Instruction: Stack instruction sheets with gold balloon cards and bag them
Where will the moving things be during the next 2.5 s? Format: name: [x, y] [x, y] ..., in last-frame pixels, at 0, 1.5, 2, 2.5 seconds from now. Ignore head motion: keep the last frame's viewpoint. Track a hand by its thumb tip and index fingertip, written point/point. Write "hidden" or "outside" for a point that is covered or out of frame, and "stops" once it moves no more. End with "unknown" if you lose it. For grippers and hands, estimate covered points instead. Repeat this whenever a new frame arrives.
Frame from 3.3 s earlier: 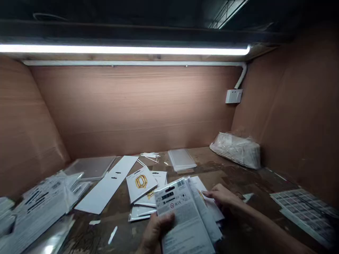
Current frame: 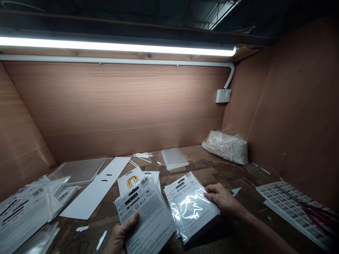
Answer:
single bagged card with instruction sheet: [191, 204] [203, 183] [203, 181] [198, 190]
right hand: [204, 194]/[206, 199] [214, 178]/[211, 180] [214, 177]/[213, 180] [211, 185]/[210, 190]

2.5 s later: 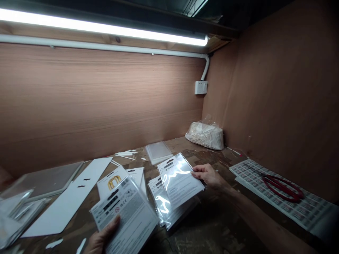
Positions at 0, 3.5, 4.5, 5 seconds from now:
single bagged card with instruction sheet: [181, 179] [182, 171] [174, 194] [174, 195]
right hand: [192, 173]/[191, 177] [188, 159]/[185, 150] [184, 182]/[180, 178] [186, 183]/[183, 182]

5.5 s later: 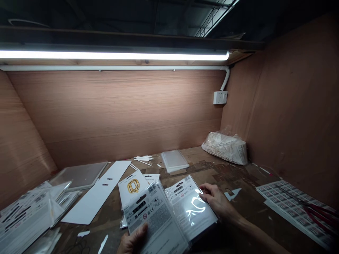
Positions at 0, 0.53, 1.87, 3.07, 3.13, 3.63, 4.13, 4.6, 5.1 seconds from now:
stack of bagged gold balloon cards: hidden [158, 225] [154, 210] [166, 170] [167, 167] [181, 178] [179, 191] [184, 210] [191, 210]
right hand: [201, 194]/[198, 192] [202, 192]/[200, 191] [200, 200]/[199, 182] [189, 180]/[187, 177] [190, 180]/[186, 175] [205, 205]/[199, 191] [195, 227]/[184, 189] [200, 184]/[203, 195] [193, 202]/[191, 195]

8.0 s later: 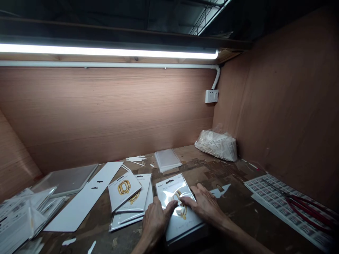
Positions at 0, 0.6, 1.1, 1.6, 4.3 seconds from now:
stack of bagged gold balloon cards: [178, 205] [178, 204] [165, 207] [136, 224] [168, 210]
left hand: [174, 199]/[162, 207] [170, 197]/[163, 205] [158, 197]/[161, 202] [140, 217]/[148, 213] [159, 209]/[162, 206]
right hand: [183, 196]/[189, 196] [189, 195]/[188, 196] [178, 203]/[171, 189] [179, 210]/[184, 198] unknown

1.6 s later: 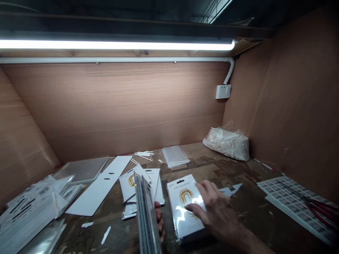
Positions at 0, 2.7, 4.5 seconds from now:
stack of bagged gold balloon cards: [147, 215] [179, 205] [208, 198]
left hand: [151, 209]/[158, 206] [170, 203]/[172, 200] [217, 219]/[189, 187]

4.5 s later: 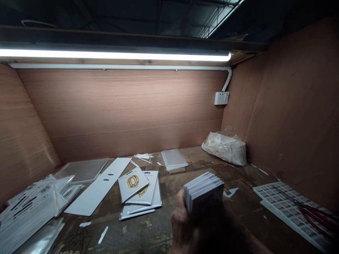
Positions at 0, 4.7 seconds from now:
stack of bagged gold balloon cards: [204, 200] [141, 195]
left hand: [211, 219]/[186, 189] [129, 187]/[150, 183]
right hand: [215, 198]/[208, 192] [152, 197]/[143, 183]

